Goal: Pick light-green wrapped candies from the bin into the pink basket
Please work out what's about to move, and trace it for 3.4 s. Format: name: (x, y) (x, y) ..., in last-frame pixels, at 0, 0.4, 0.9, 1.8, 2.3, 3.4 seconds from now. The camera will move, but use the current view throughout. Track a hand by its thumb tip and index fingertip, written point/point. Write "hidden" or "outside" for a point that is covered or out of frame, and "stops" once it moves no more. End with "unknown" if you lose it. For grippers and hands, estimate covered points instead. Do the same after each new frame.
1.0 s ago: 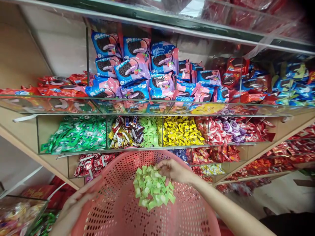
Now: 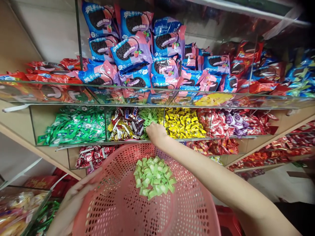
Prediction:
light-green wrapped candy: hidden (152, 137) (152, 151) hidden hidden hidden

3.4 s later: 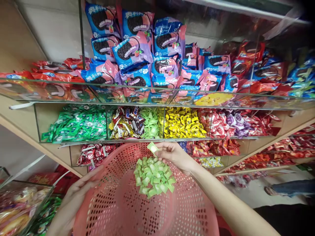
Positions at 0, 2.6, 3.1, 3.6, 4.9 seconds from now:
light-green wrapped candy: hidden hidden hidden (155, 137) (162, 154)
left hand: (101, 180)/(100, 165) (102, 183)/(99, 180) stops
right hand: (155, 155)/(152, 149) (151, 129)/(147, 131) (153, 128)/(147, 128) (161, 139)/(162, 140) (163, 158)/(164, 153)

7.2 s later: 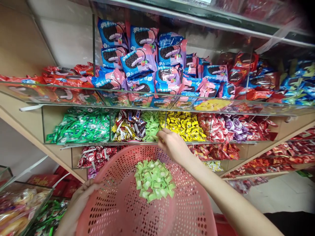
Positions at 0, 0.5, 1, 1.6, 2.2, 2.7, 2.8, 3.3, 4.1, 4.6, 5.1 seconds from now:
light-green wrapped candy: (157, 138) (160, 152) (161, 155) (167, 157) hidden hidden hidden hidden hidden hidden hidden
right hand: (159, 140)/(155, 140) (165, 154)/(161, 149) (162, 163)/(162, 153) (161, 161)/(161, 160) (161, 158)/(161, 152) (151, 130)/(146, 133) (150, 130)/(146, 132) (157, 145)/(157, 143) (165, 144)/(164, 146) (163, 145)/(163, 145) (151, 128)/(147, 129)

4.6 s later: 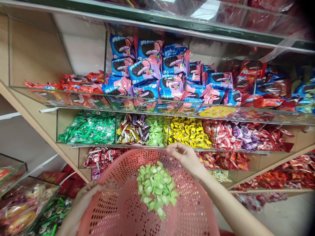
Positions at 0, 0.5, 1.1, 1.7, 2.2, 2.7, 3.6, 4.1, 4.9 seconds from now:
light-green wrapped candy: hidden hidden hidden hidden hidden hidden (155, 139) (160, 155) hidden
right hand: (166, 150)/(166, 150) (155, 132)/(150, 133) (158, 141)/(160, 142) (160, 154)/(160, 148) (161, 159)/(160, 154) unknown

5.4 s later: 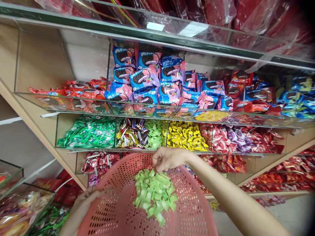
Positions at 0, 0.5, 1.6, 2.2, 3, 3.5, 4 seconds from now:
light-green wrapped candy: hidden hidden (149, 148) (160, 172) hidden hidden hidden
right hand: (159, 172)/(160, 171) (157, 148)/(153, 149) (156, 149)/(156, 151) (167, 174)/(168, 174) (157, 131)/(152, 131) stops

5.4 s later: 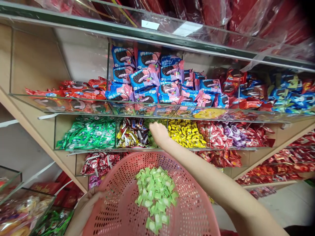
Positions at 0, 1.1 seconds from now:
right hand: (155, 129)/(152, 130) (164, 147)/(164, 148)

